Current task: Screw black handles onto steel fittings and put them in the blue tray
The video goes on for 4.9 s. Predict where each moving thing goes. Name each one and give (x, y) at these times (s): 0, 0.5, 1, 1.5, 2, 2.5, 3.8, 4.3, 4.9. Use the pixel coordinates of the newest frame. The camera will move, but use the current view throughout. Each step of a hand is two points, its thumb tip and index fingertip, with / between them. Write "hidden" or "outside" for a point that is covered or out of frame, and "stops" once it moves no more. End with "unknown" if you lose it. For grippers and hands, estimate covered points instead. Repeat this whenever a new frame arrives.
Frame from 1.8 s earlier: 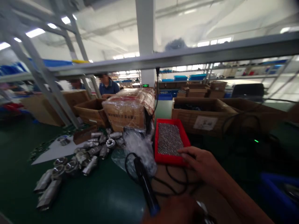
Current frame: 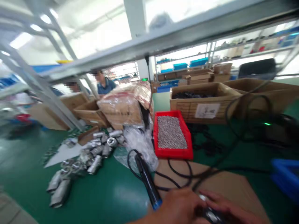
black electric screwdriver: (148, 182) (144, 173) (143, 173) (203, 172) (195, 176) (192, 181) (201, 175) (193, 181) (193, 179)
steel valve fitting: (208, 208) (207, 211) (206, 214) (213, 216) (213, 216) (212, 214) (216, 222) (216, 222) (213, 222)
black butterfly handle: (211, 216) (209, 212) (207, 209) (212, 209) (213, 211) (212, 209) (214, 215) stops
left hand: (208, 222)/(207, 212) (148, 167)/(138, 155) (145, 166)/(144, 159) (227, 210)/(223, 178) (207, 203)/(221, 184) (221, 215)/(229, 192) outside/(236, 189) outside/(241, 196) outside/(240, 196)

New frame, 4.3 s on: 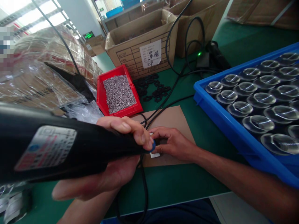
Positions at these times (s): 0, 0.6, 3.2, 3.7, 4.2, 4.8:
black electric screwdriver: (65, 144) (68, 140) (98, 155) stops
steel valve fitting: hidden hidden hidden (22, 166) (83, 159) (160, 151)

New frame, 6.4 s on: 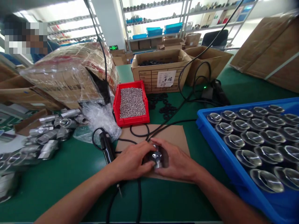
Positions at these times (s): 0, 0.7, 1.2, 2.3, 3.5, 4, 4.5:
steel valve fitting: (157, 159) (154, 159) (154, 158) (154, 159) (152, 158) (151, 155) (150, 151)
left hand: (151, 162)/(156, 153) (153, 161)/(154, 152) (148, 154)/(155, 144) (152, 161)/(155, 152) (151, 162)/(154, 152) unknown
right hand: (157, 170)/(151, 140) (155, 171)/(149, 137) (155, 170)/(150, 136) (152, 170)/(149, 136) (130, 114)/(130, 111) (124, 100)/(128, 103) (124, 103)/(128, 105)

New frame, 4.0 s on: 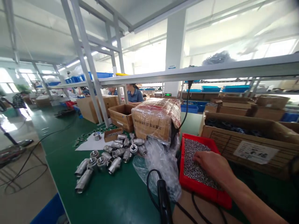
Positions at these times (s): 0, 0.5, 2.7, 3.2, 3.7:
right hand: (196, 156)/(199, 161) (208, 167)/(210, 171) (198, 156)/(198, 162) (213, 183)/(215, 185) outside

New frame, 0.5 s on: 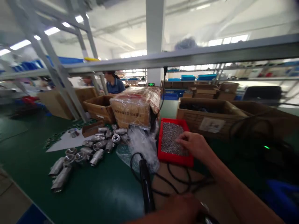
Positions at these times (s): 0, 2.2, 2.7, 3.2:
steel valve fitting: (206, 213) hidden hidden outside
right hand: (176, 140)/(178, 143) (171, 134)/(172, 139) (179, 151)/(181, 153) (206, 198)/(204, 200)

